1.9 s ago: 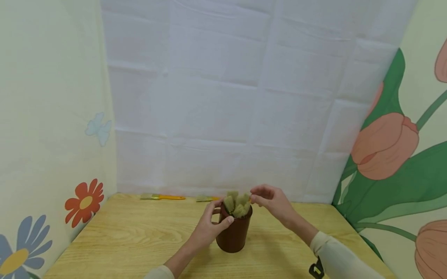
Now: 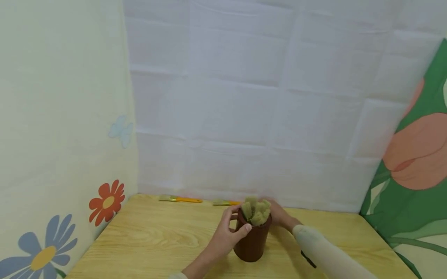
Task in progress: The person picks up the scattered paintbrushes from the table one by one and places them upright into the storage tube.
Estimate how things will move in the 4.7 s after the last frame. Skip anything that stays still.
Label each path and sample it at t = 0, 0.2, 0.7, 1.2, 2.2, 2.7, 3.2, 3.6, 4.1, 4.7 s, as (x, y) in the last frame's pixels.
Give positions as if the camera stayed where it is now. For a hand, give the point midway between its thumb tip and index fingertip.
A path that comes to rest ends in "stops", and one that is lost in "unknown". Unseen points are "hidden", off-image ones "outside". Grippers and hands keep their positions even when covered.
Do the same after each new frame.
orange-handled paintbrush: hidden hidden (271, 213) (276, 201) (264, 189) (261, 197) (263, 194) (258, 201) (251, 213) (249, 214)

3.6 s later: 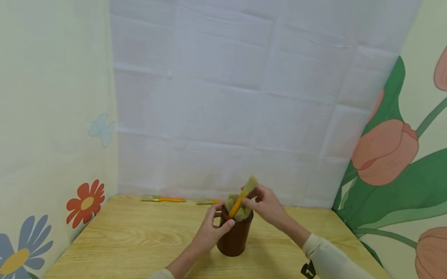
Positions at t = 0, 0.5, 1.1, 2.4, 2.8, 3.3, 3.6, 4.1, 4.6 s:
orange-handled paintbrush: (241, 198) (234, 209) (232, 210) hidden hidden hidden hidden hidden hidden
left hand: (221, 210) (222, 210) (222, 210) (221, 209) (206, 200) (163, 197) (151, 201) (146, 208) (141, 210)
right hand: (234, 195) (229, 196) (226, 205) (238, 211) stops

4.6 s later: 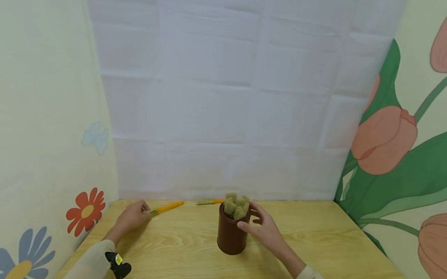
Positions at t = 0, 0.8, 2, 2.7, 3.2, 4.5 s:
orange-handled paintbrush: (162, 209) (175, 203) (219, 194) (225, 205) stops
left hand: (142, 214) (166, 194) (209, 180) (219, 194) (220, 200) (206, 188)

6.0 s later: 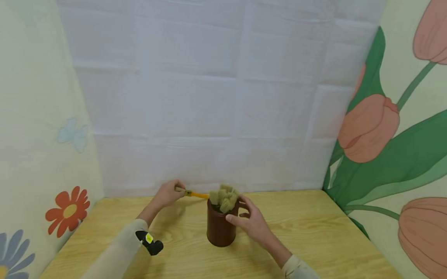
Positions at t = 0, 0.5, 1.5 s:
orange-handled paintbrush: (193, 194) (189, 172) (215, 193)
left hand: (178, 191) (182, 163) (212, 178)

